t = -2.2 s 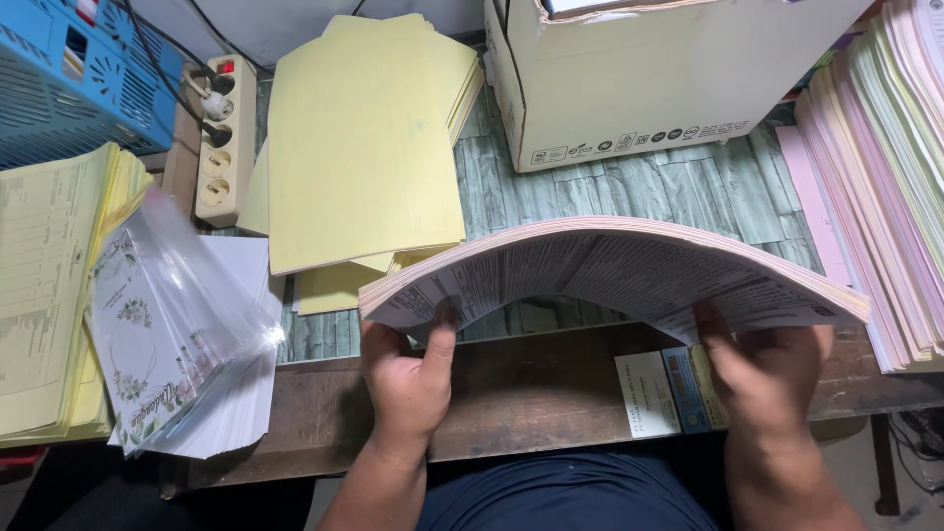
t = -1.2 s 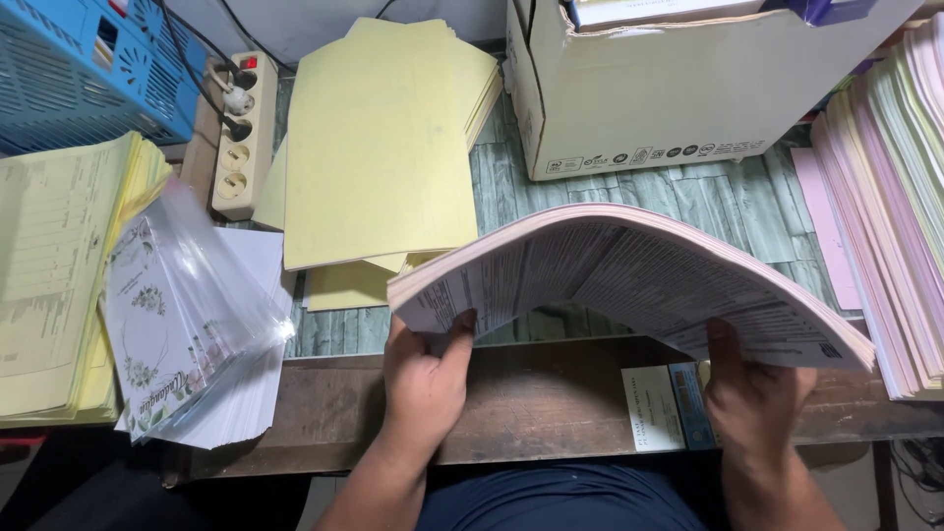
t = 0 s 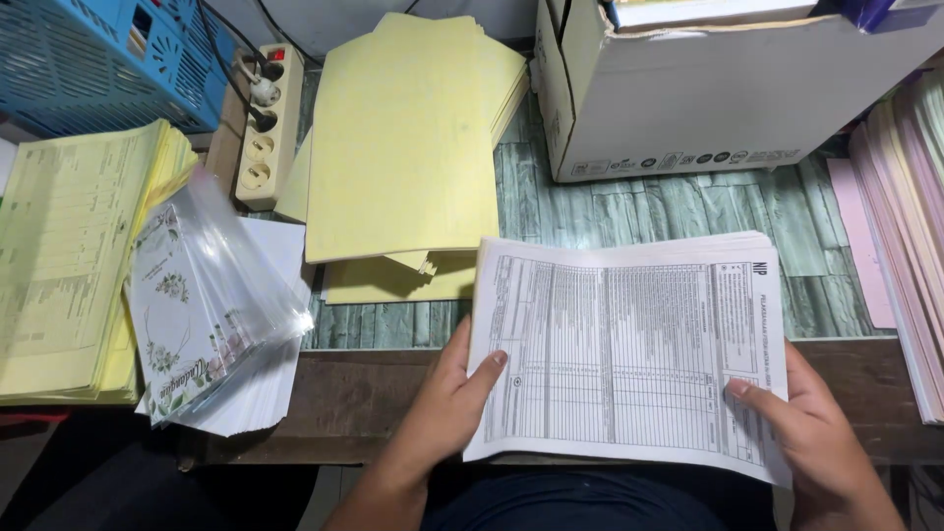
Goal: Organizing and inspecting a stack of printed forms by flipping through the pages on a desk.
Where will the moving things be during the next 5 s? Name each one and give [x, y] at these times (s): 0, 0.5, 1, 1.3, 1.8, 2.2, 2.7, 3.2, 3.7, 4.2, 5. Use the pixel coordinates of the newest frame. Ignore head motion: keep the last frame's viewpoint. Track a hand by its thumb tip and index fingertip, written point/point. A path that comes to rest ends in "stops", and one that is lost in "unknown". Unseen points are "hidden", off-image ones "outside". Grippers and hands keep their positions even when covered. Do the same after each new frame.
stack of printed forms: [627, 354] [612, 370] [632, 374] [644, 373] [606, 358] [607, 373] [637, 339] [663, 322] [658, 306] [658, 289] [668, 295]
left hand: [500, 348]/[505, 309] [503, 375]/[492, 303] [503, 406]/[528, 331] [520, 415]/[548, 337] [500, 376]/[483, 300] [508, 396]/[523, 323] [494, 354]/[501, 312] [484, 342]/[469, 319] [483, 314]/[453, 277] [492, 315]/[460, 277] [493, 312]/[474, 277]
right hand: [732, 387]/[732, 328] [724, 433]/[721, 339] [732, 412]/[740, 330] [740, 412]/[749, 326] [717, 429]/[732, 347] [707, 434]/[715, 339] [744, 382]/[779, 330] [802, 353]/[856, 350] [770, 323]/[799, 309] [776, 329]/[795, 334] [809, 315]/[822, 297]

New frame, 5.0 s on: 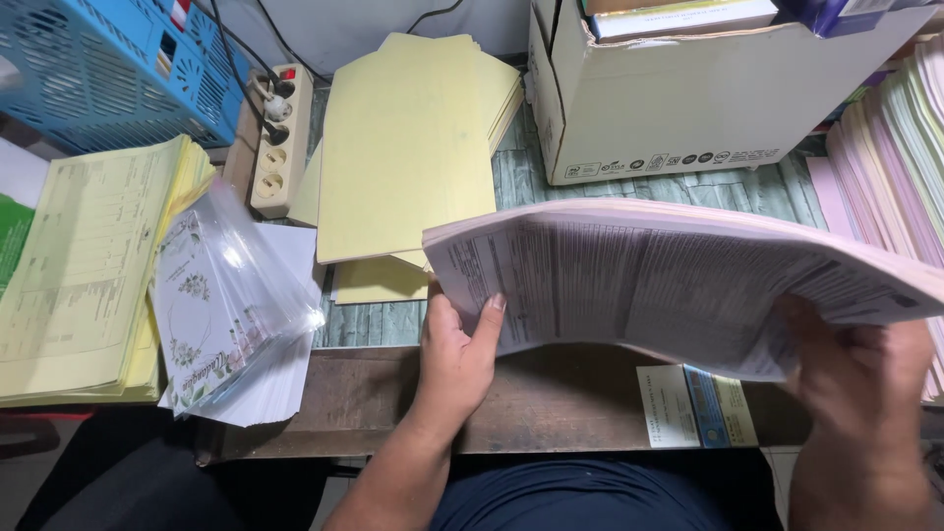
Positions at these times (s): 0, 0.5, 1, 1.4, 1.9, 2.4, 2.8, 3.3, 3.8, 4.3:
stack of printed forms: [656, 283] [695, 301] [643, 235] [710, 245] [663, 198] [638, 296] [618, 356] [615, 327] [630, 281] [638, 292]
left hand: [494, 303]/[475, 271] [605, 338]/[525, 231] [511, 271]/[510, 259] [543, 292]/[514, 246] [526, 266]/[495, 233] [515, 309]/[393, 264] [484, 355]/[488, 337] [465, 335]/[446, 333] [474, 331]/[449, 301] [478, 330]/[457, 303]
right hand: [789, 299]/[801, 282] [806, 263]/[756, 207] [729, 248]/[773, 150] [698, 294]/[734, 265] [669, 280]/[701, 248] [776, 295]/[749, 262] [779, 386]/[747, 310] [763, 334]/[741, 321] [727, 328]/[754, 298] [728, 336]/[745, 326]

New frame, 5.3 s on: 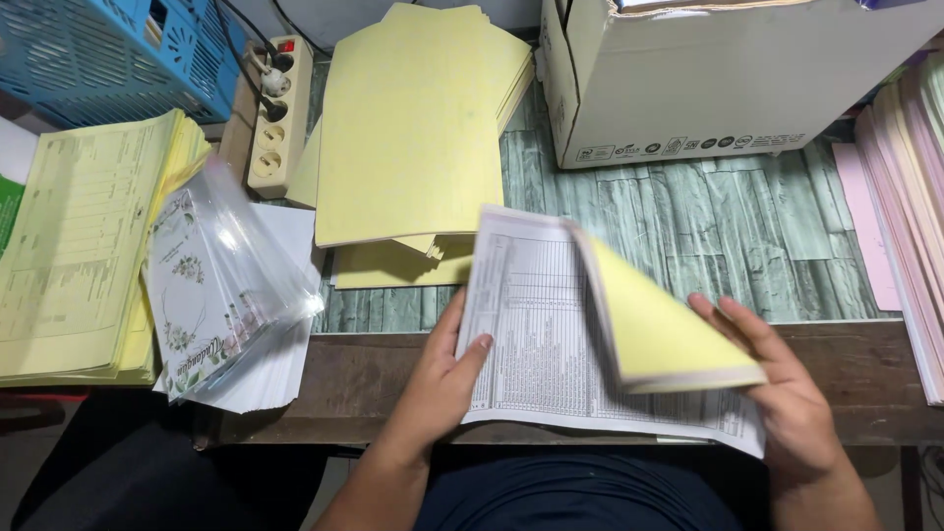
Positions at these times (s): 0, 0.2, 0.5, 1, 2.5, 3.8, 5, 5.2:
stack of printed forms: [608, 336] [611, 341] [624, 347] [618, 336] [614, 349] [628, 334] [623, 329] [640, 332]
left hand: [491, 341]/[493, 287] [492, 355]/[495, 293] [493, 378]/[512, 305] [499, 361]/[504, 297] [498, 358]/[510, 281] [502, 330]/[513, 285] [500, 337]/[495, 296] [515, 354]/[503, 291]
right hand: [732, 387]/[726, 315] [717, 395]/[724, 321] [729, 387]/[734, 315] [737, 382]/[743, 305] [722, 364]/[727, 296] [740, 379]/[752, 300] [741, 372]/[738, 308] [746, 400]/[754, 318]

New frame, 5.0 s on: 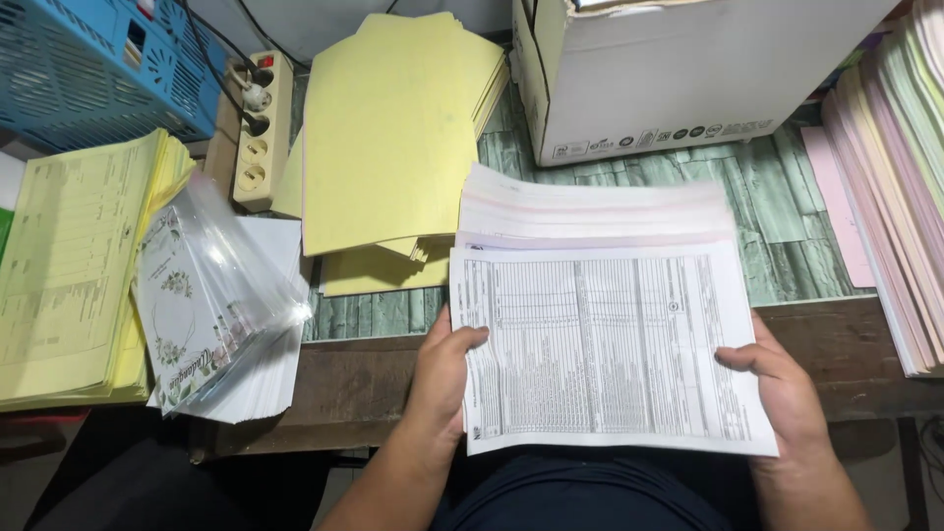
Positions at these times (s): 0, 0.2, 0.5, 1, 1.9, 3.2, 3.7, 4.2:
stack of printed forms: [605, 322] [619, 323] [610, 327] [612, 333] [608, 325] [630, 308] [648, 287] [678, 299]
left hand: [484, 336]/[479, 296] [498, 351]/[485, 290] [487, 338]/[487, 303] [539, 372]/[537, 285] [493, 324]/[493, 248] [487, 311]/[481, 264] [485, 309]/[482, 280] [491, 312]/[468, 268]
right hand: [721, 357]/[717, 294] [725, 384]/[730, 304] [726, 369]/[715, 308] [668, 395]/[676, 292] [704, 323]/[716, 263] [742, 331]/[763, 274] [759, 325]/[824, 260] [843, 308]/[894, 283]

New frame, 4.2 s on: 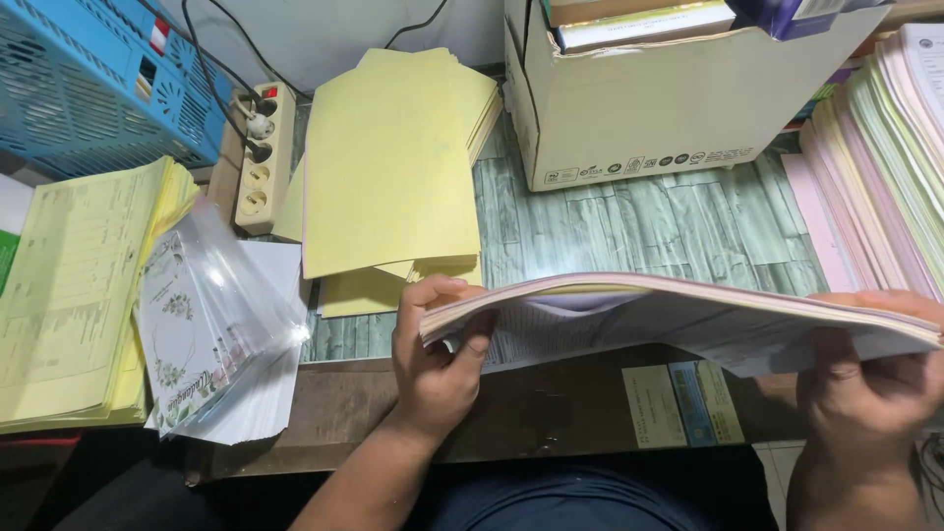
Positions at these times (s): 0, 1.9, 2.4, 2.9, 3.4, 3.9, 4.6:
stack of printed forms: [664, 317] [598, 308] [600, 327] stops
handwritten lined notebook sheets: hidden hidden [850, 137] [608, 314] [509, 289] [91, 248] hidden
left hand: [485, 331]/[463, 289] [500, 301]/[494, 262] [503, 307]/[469, 246] [514, 310]/[486, 239] [432, 303]/[432, 285] [44, 301]/[34, 295] unknown

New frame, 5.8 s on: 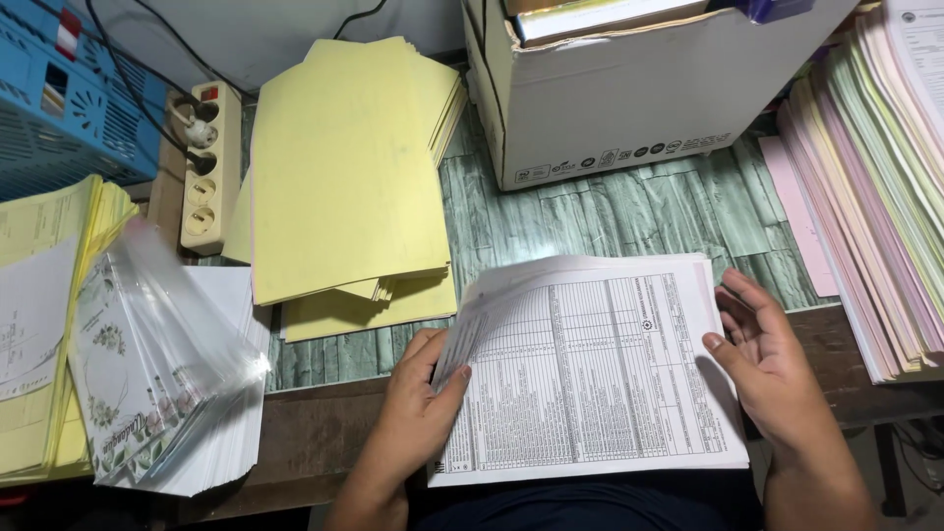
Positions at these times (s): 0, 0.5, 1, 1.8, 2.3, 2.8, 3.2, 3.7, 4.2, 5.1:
stack of printed forms: [587, 369] [573, 352] [624, 337] [572, 315] [577, 352] [572, 356] stops
black pen: hidden hidden hidden hidden hidden [733, 400] [546, 381] [279, 372] outside hidden
left hand: [461, 369]/[479, 340] [453, 373]/[446, 345] [459, 373]/[435, 350] [446, 359]/[443, 382] [469, 342]/[456, 312] [486, 361]/[457, 314] [492, 379]/[505, 371] unknown
right hand: [711, 340]/[725, 274] [707, 347]/[744, 261] [790, 360]/[785, 339] unknown

